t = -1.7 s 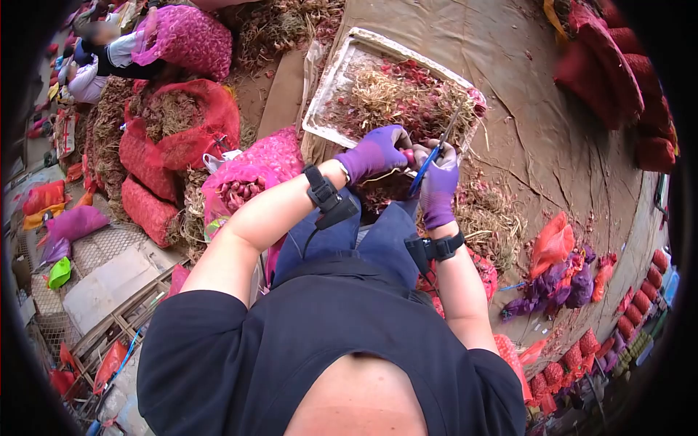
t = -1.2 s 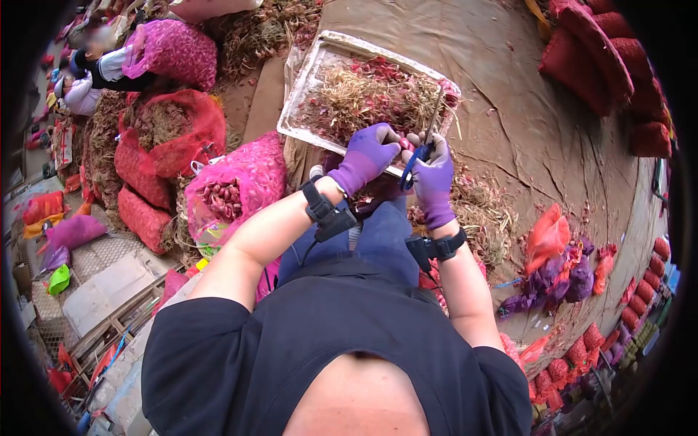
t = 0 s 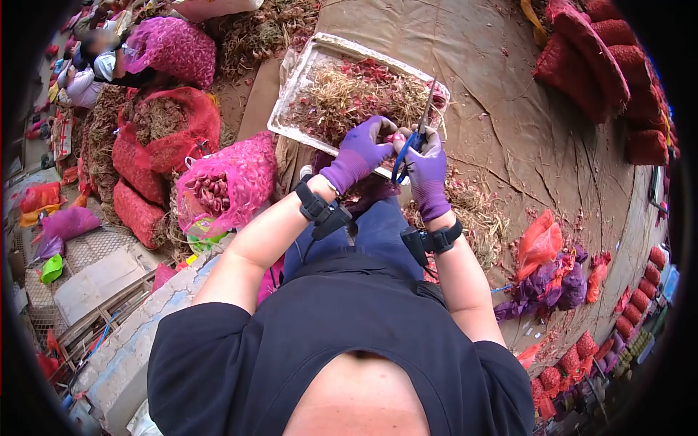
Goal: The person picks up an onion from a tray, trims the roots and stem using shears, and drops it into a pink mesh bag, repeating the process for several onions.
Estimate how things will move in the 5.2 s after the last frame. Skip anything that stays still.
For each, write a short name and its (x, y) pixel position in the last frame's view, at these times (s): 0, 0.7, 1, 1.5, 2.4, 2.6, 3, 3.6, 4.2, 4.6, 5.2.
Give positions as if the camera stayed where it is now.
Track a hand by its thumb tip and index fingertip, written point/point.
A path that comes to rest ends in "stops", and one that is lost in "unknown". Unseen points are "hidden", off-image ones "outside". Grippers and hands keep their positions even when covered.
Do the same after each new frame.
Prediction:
blue-handled shears: (418, 135) (433, 141) (439, 134) (414, 146) (436, 144) (435, 144) (432, 141) (424, 142) (343, 157) (343, 157) (371, 174)
small red onion: (396, 140) (400, 142) (404, 137) (390, 152) (406, 154) (400, 157) (401, 152) (389, 153) (232, 180) hidden hidden
left hand: (396, 146)/(395, 132) (393, 158)/(398, 146) (388, 137)/(394, 136) (385, 144)/(395, 145) (398, 146)/(404, 146) (393, 148)/(395, 145) (395, 152)/(399, 146) (379, 143)/(389, 142) (238, 176)/(234, 182) (225, 199)/(226, 196) (334, 86)/(318, 83)
right hand: (398, 138)/(413, 127) (418, 138)/(413, 136) (422, 135)/(420, 132) (396, 152)/(407, 140) (417, 157)/(417, 139) (418, 157)/(420, 137) (411, 152)/(418, 135) (401, 151)/(408, 135) (327, 159)/(339, 158) (329, 159)/(342, 162) (360, 174)/(371, 175)

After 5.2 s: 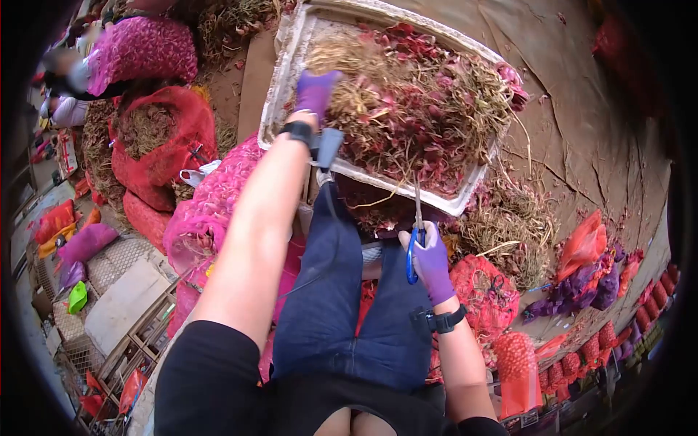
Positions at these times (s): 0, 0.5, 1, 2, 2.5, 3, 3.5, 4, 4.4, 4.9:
blue-handled shears: (418, 231) (462, 228) (449, 201) (394, 194) (371, 162) (381, 196) (374, 149) (376, 146) (379, 138) (357, 223)
bunch of onions with dry stalks: (345, 72) (400, 92) (390, 124) stops
red onion: hidden hidden hidden (341, 113) (346, 140) (330, 145) (349, 146) (340, 146) (341, 141) (328, 161)
left hand: (348, 77)/(322, 70) (433, 145)/(405, 116) (386, 90)/(387, 62) (356, 125)/(349, 107) (350, 156)/(342, 125) (336, 154)/(333, 139) (354, 152)/(339, 144) (331, 163)/(335, 146) (329, 154)/(333, 137) (325, 148)/(328, 148)
right hand: (401, 235)/(416, 229) (446, 229)/(456, 224) (431, 204)/(446, 192) (390, 188)/(381, 194) (375, 152)/(352, 169) (375, 195)/(371, 201) (355, 148)/(379, 150) (354, 141)/(365, 143) (357, 133)/(367, 138) (343, 230)/(355, 225)

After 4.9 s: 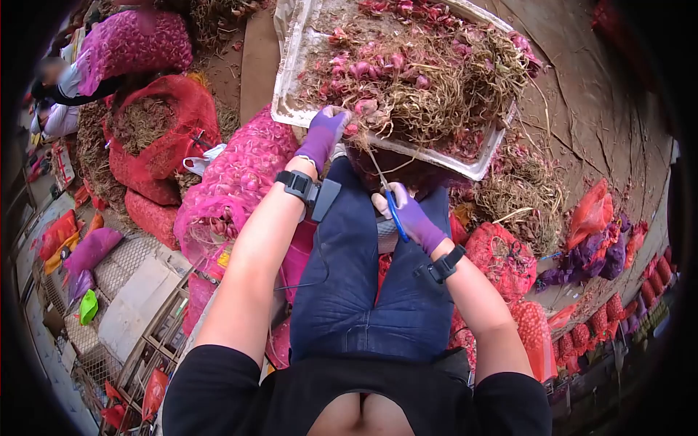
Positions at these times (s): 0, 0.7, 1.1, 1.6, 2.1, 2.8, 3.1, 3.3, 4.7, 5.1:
blue-handled shears: (386, 190) (381, 162) (385, 168) (416, 175) (406, 121) (398, 119) (399, 121) (399, 119) (367, 157) (361, 144)
red onion: (350, 129) (356, 129) (355, 123) (346, 118) (373, 130) (365, 131) (369, 133) (371, 128) (343, 126) (336, 123)
left hand: (347, 115)/(349, 116) (357, 129)/(355, 121) (342, 117)/(345, 113) (334, 114)/(339, 107) (330, 96)/(322, 81) (368, 137)/(358, 128) (363, 148)/(355, 144) (336, 124)/(331, 120) (340, 110)/(333, 98) (334, 109)/(326, 92)
right hand: (374, 198)/(384, 192) (367, 162)/(373, 172) (374, 166)/(371, 173) (395, 170)/(400, 170) (385, 121)/(386, 122) (375, 115)/(379, 116) (375, 122)/(378, 123) (379, 114)/(377, 117) (363, 166)/(359, 163) (350, 145)/(355, 150)

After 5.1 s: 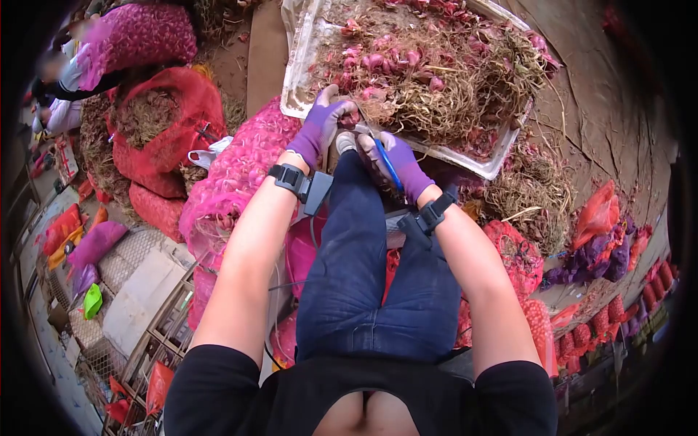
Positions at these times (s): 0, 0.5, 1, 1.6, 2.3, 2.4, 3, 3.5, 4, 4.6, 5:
blue-handled shears: (375, 141) (416, 118) (502, 137) (534, 182) (604, 259) (610, 274) (638, 297) (620, 309) (635, 322) (624, 296) (617, 306)
red onion: (349, 118) (362, 122) (454, 152) (501, 190) (555, 264) (573, 278) (597, 305) (577, 319) (562, 325) (568, 329) (585, 328)
left hand: (347, 104)/(338, 85) (367, 135)/(375, 103) (458, 178)/(451, 112) (514, 210)/(497, 146) (561, 270)/(555, 247) (570, 289)/(567, 262) (587, 312)/(593, 288) (566, 333)/(581, 312) (565, 323)/(574, 288) (564, 366)/(572, 322) (592, 368)/(614, 319)
right hand: (364, 141)/(368, 147) (386, 130)/(403, 109) (473, 163)/(490, 124) (511, 199)/(522, 166) (571, 271)/(598, 235) (584, 288)/(610, 245) (608, 326)/(633, 271) (587, 325)/(617, 283) (591, 350)/(621, 300) (581, 325)/(606, 275) (598, 317)/(607, 289)

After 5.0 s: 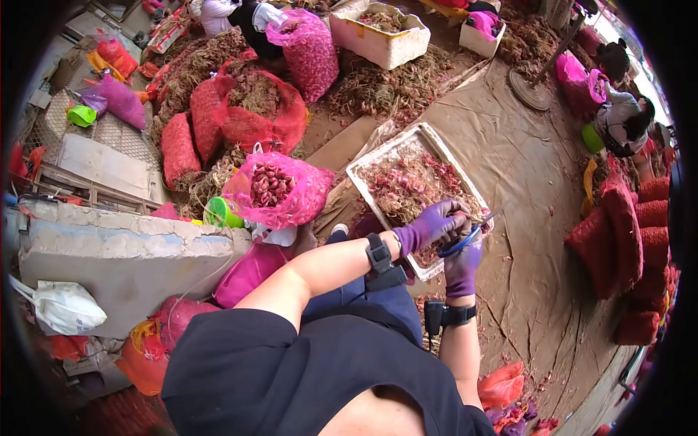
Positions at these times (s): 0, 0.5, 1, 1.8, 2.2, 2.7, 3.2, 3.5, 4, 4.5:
blue-handled shears: (476, 229) (487, 234) (486, 237) (482, 243) (488, 236) (490, 242) (490, 242) (483, 240) (482, 241) (467, 233)
red onion: (459, 222) (465, 232) (468, 237) (459, 244) (466, 237) (468, 240) (466, 241) (464, 241) (464, 237) (446, 227)
left hand: (464, 218)/(469, 214) (465, 229)/(467, 225) (464, 233)/(465, 226) (465, 231)/(461, 231) (463, 237)/(463, 232) (464, 237)/(463, 236) (461, 228)/(461, 227) (461, 238)/(459, 233) (462, 224)/(460, 230) (443, 221)/(447, 213)
right hand: (465, 224)/(468, 220) (471, 230)/(470, 226) (475, 232)/(473, 230) (471, 236)/(478, 238) (474, 233)/(477, 232) (477, 235)/(484, 237) (474, 237)/(474, 234) (471, 238)/(469, 233) (472, 237)/(466, 232) (454, 228)/(465, 228)

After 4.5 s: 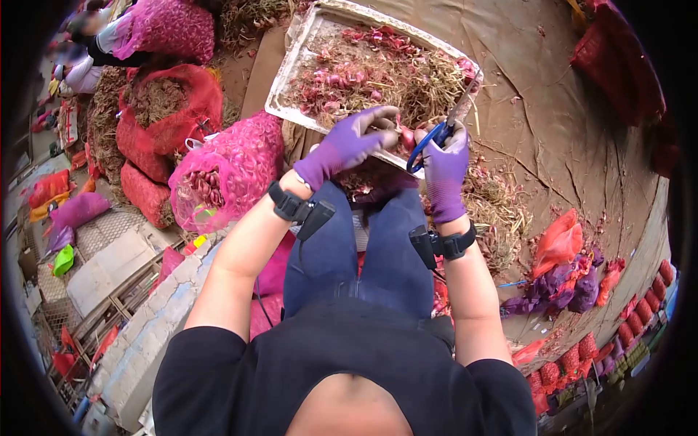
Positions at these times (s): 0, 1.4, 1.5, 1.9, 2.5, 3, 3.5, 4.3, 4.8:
blue-handled shears: (445, 129) (369, 123) (371, 121) (381, 123) (409, 112) (403, 115) (391, 116) (414, 108) (421, 116)
red onion: (406, 137) (354, 125) (356, 122) (358, 125) (381, 105) (378, 106) (366, 115) (384, 117) (399, 112)
left hand: (393, 137)/(398, 113) (352, 125)/(350, 119) (351, 124)/(351, 117) (344, 122)/(353, 116) (345, 116)/(350, 99) (346, 89)/(357, 97) (369, 120)/(374, 109) (381, 114)/(388, 116) (395, 117)/(394, 115)
right hand: (419, 132)/(438, 120) (359, 135)/(371, 117) (361, 133)/(373, 115) (359, 128)/(378, 118) (390, 107)/(403, 106) (383, 111)/(397, 108) (378, 116)/(387, 111) (402, 113)/(414, 98) (402, 117)/(414, 111)

